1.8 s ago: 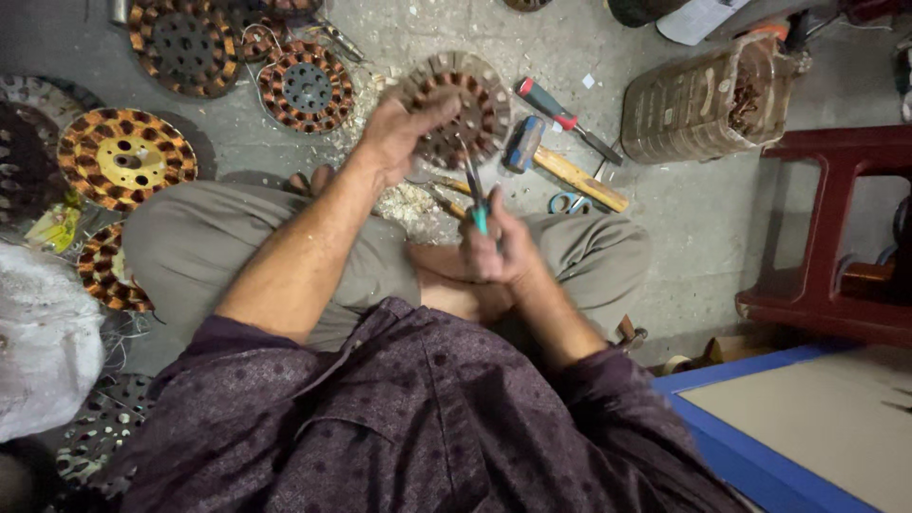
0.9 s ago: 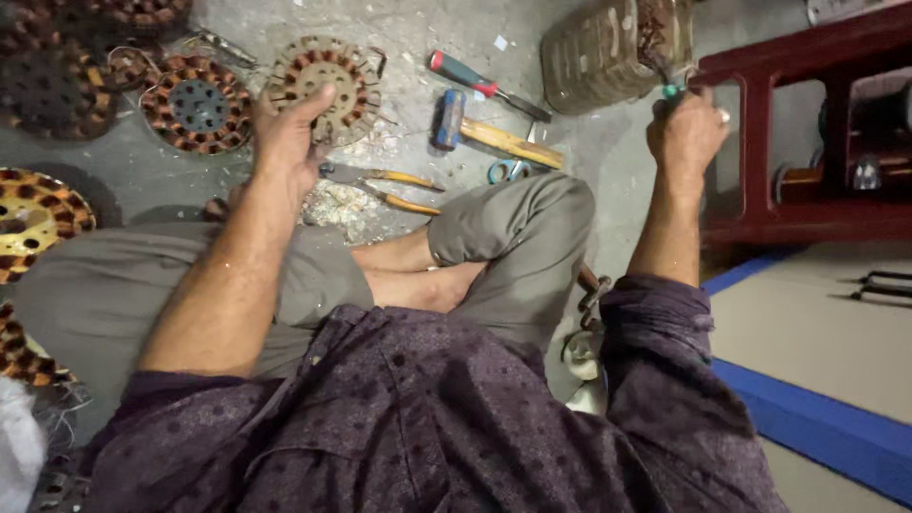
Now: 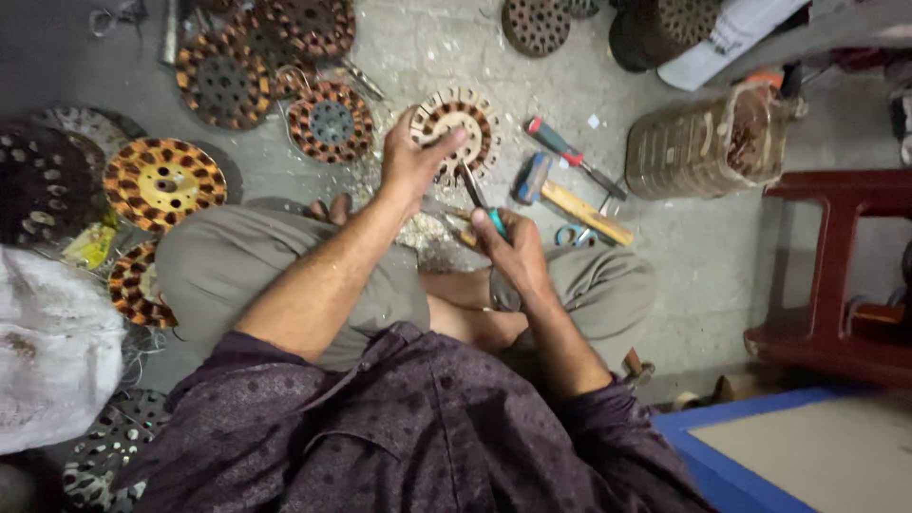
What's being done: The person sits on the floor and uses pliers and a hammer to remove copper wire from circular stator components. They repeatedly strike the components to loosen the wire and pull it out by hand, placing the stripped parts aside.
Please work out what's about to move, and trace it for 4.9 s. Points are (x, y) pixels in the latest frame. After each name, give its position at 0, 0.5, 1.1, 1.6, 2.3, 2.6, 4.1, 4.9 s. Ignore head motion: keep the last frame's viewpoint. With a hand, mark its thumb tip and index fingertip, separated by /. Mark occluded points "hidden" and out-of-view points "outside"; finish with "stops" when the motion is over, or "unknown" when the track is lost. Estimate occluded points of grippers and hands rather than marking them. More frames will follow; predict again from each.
cream-faced stator with partly stripped copper coils: (455, 135) (472, 156) (465, 146) (477, 156) (443, 135) (432, 133) (469, 144) (459, 147)
teal-handled long-nose pliers: (486, 208) (480, 243) (497, 229) (484, 238) (775, 181) (711, 190) (482, 227) (504, 237)
left hand: (464, 135)/(444, 111) (476, 155)/(457, 119) (478, 147)/(451, 130) (484, 154)/(464, 134) (448, 133)/(414, 107) (451, 131)/(407, 100) (469, 143)/(449, 108) (467, 143)/(434, 118)
right hand: (478, 215)/(479, 237) (500, 230)/(494, 268) (489, 237)/(494, 261) (500, 234)/(488, 260) (748, 205)/(761, 201) (686, 206)/(688, 212) (507, 227)/(482, 254) (501, 247)/(516, 243)

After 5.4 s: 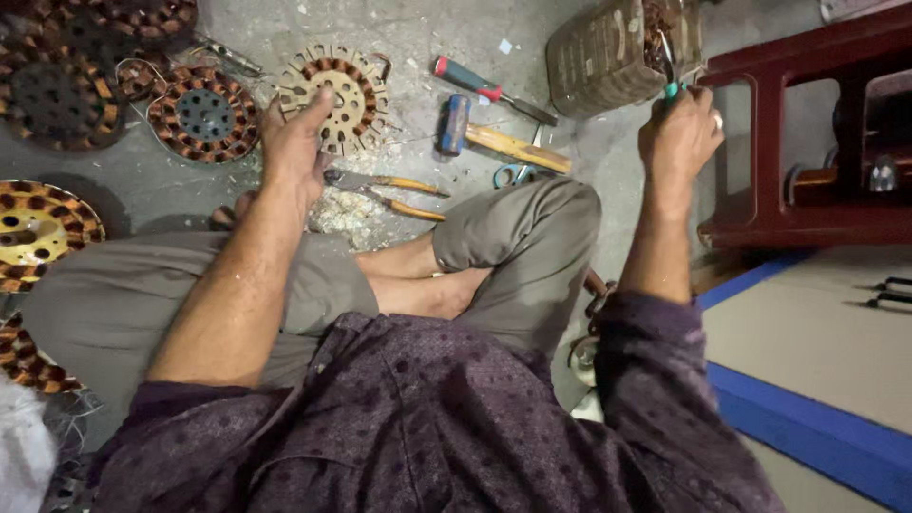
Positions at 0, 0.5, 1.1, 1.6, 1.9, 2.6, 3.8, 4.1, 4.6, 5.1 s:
cream-faced stator with partly stripped copper coils: (331, 101) (339, 101) (363, 106) (372, 112) (358, 110) (334, 98) (344, 107) (353, 104) (380, 127) (336, 107)
teal-handled long-nose pliers: (671, 83) (439, 175) (410, 189) (417, 180) (439, 184) (649, 88) (415, 169) (410, 182) (420, 209) (469, 183)
left hand: (333, 92)/(298, 86) (344, 91)/(318, 70) (364, 101)/(335, 76) (387, 114)/(345, 78) (367, 111)/(325, 83) (339, 91)/(310, 69) (346, 92)/(324, 71) (357, 96)/(325, 72) (385, 129)/(376, 96) (349, 104)/(313, 81)
right hand: (660, 101)/(672, 98) (435, 195)/(441, 195) (415, 186)/(418, 218) (406, 190)/(415, 207) (435, 194)/(451, 185) (627, 103)/(644, 107) (411, 186)/(429, 199) (409, 181)/(419, 212) (438, 189)/(433, 234) (461, 195)/(465, 201)

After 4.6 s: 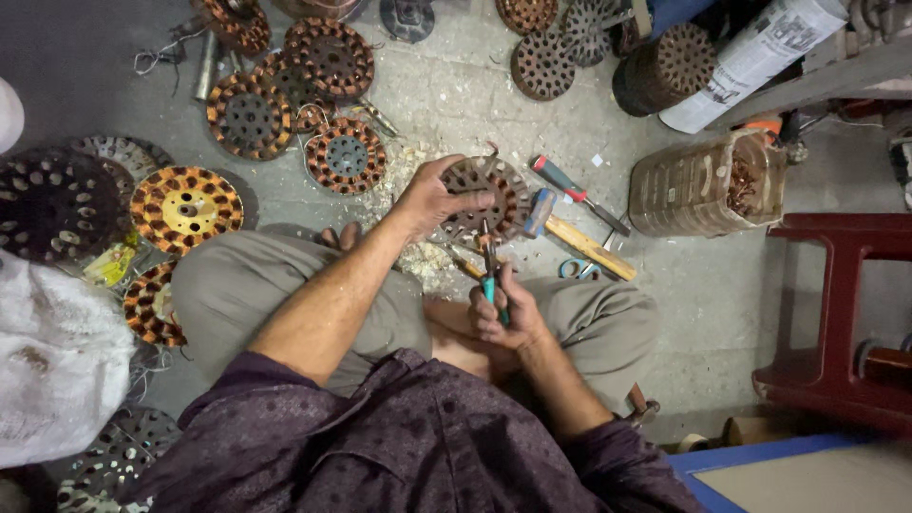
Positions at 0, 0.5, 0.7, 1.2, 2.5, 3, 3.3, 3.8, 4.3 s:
cream-faced stator with partly stripped copper coils: (482, 200) (445, 174) (437, 166) (439, 167) (471, 177) (456, 175) (441, 158) (447, 160) (460, 170)
teal-handled long-nose pliers: (492, 276) (541, 265) (704, 237) (637, 235) (484, 259) (495, 262) (721, 233) (616, 247) (497, 241)
left hand: (487, 202)/(485, 174) (457, 175)/(433, 150) (444, 170)/(407, 143) (452, 163)/(428, 139) (477, 179)/(461, 147) (471, 177)/(448, 155) (442, 156)/(419, 140) (452, 160)/(430, 135) (467, 167)/(423, 146)
right hand: (512, 263)/(498, 302) (532, 274)/(533, 280) (679, 238)/(691, 244) (623, 240)/(620, 246) (503, 254)/(488, 278) (489, 269)/(506, 271) (695, 246)/(715, 245) (605, 253)/(598, 261) (489, 252)/(488, 260)

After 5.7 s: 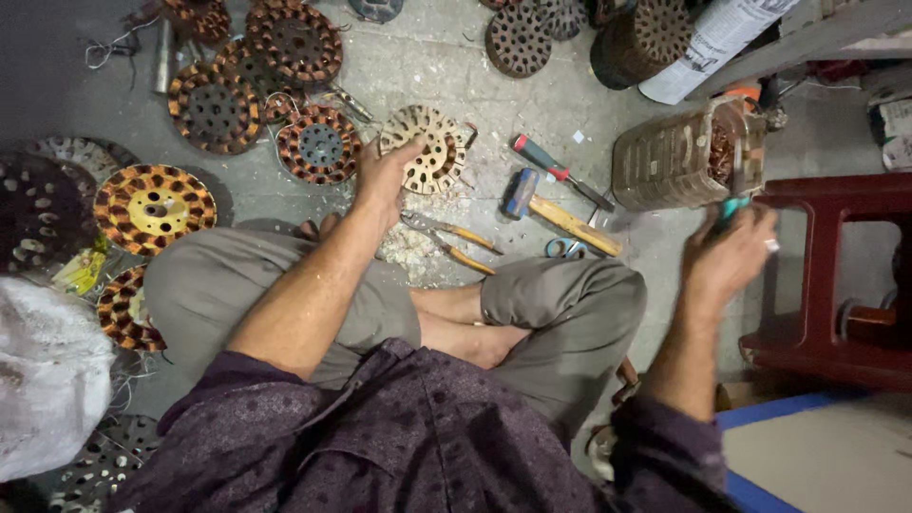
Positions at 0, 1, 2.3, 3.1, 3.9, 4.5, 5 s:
cream-faced stator with partly stripped copper coils: (422, 148) (441, 153) (430, 149) (431, 151) (459, 164) (437, 153) (428, 143)
teal-handled long-nose pliers: (735, 197) (480, 220) (684, 201) (509, 233) (472, 238) (494, 231) (723, 192)
left hand: (424, 141)/(391, 131) (445, 151)/(424, 129) (430, 148)/(416, 139) (437, 148)/(423, 131) (463, 171)/(454, 143) (448, 151)/(420, 141) (429, 142)/(421, 128)
right hand: (706, 211)/(722, 217) (474, 232)/(474, 243) (665, 208)/(684, 209) (504, 247)/(495, 242) (496, 235)/(479, 262) (484, 247)/(502, 247) (717, 208)/(735, 213)

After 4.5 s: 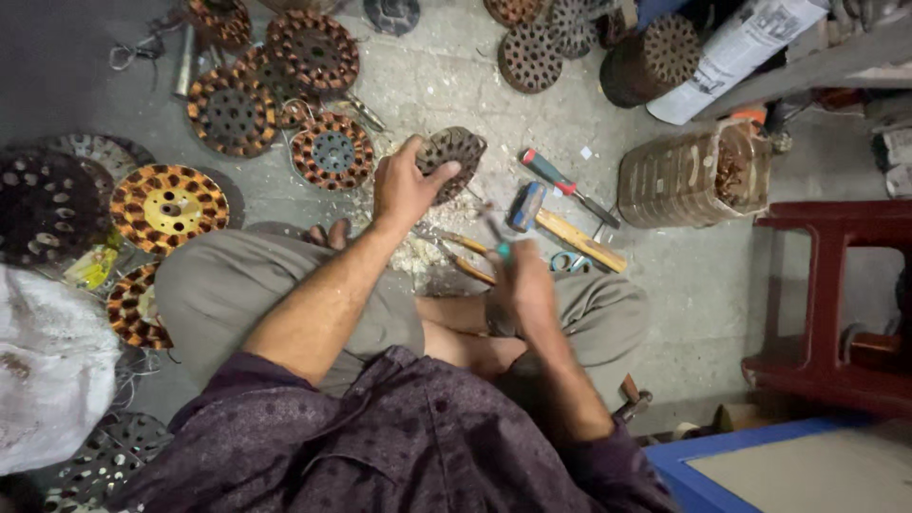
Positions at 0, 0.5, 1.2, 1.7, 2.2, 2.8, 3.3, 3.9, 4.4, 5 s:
teal-handled long-nose pliers: (500, 242) (728, 212) (484, 235) (477, 241) (471, 241) (752, 200) (603, 238) (480, 231) (466, 257) (756, 212)
left hand: (458, 162)/(430, 151) (439, 153)/(432, 139) (443, 149)/(428, 137) (456, 159)/(443, 145) (471, 183)/(438, 155) (436, 153)/(429, 144) (441, 158)/(426, 144) (455, 161)/(445, 139) (465, 191)/(445, 172) (449, 165)/(434, 156)
right hand: (489, 258)/(508, 258) (722, 227)/(740, 233) (480, 245)/(480, 256) (489, 232)/(469, 263) (463, 248)/(478, 259) (730, 214)/(749, 226) (589, 243)/(588, 243) (475, 236)/(470, 252) (460, 266)/(477, 272) (729, 227)/(748, 225)

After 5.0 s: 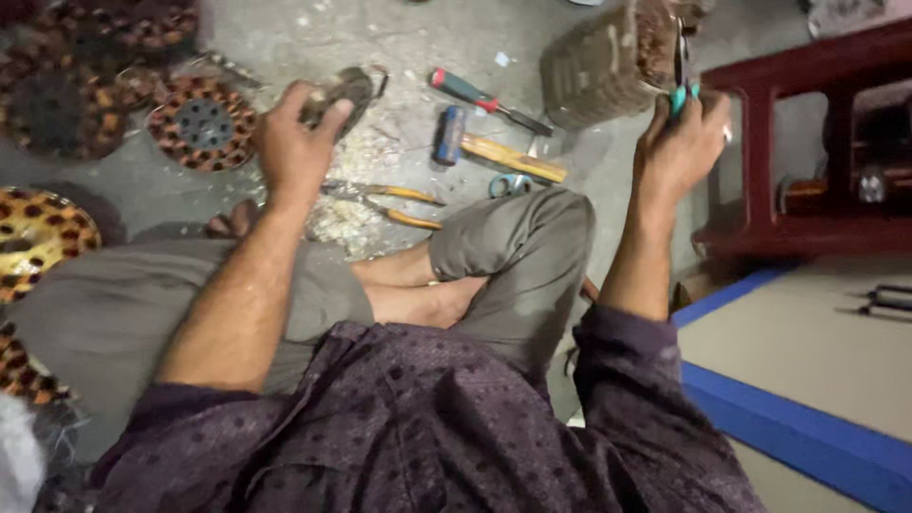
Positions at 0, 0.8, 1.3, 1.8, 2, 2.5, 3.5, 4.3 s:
cream-faced stator with partly stripped copper coils: (335, 103) outside outside outside stops
teal-handled long-nose pliers: (683, 86) (518, 140) (513, 149) (526, 130) stops
copper-wound stator with blue-grey centre: (204, 123) (204, 123) (204, 123) (204, 123) (204, 123) (204, 123) (206, 121) (269, 114)
left hand: (348, 109)/(327, 103) outside outside outside outside outside (216, 125)/(146, 130) (280, 129)/(258, 88)
right hand: (658, 109)/(676, 102) (511, 157)/(534, 142) (492, 174)/(500, 163) (359, 301)/(369, 266) (344, 295)/(326, 224) (405, 251)/(457, 226) (397, 205)/(397, 187) (395, 209)/(399, 192)

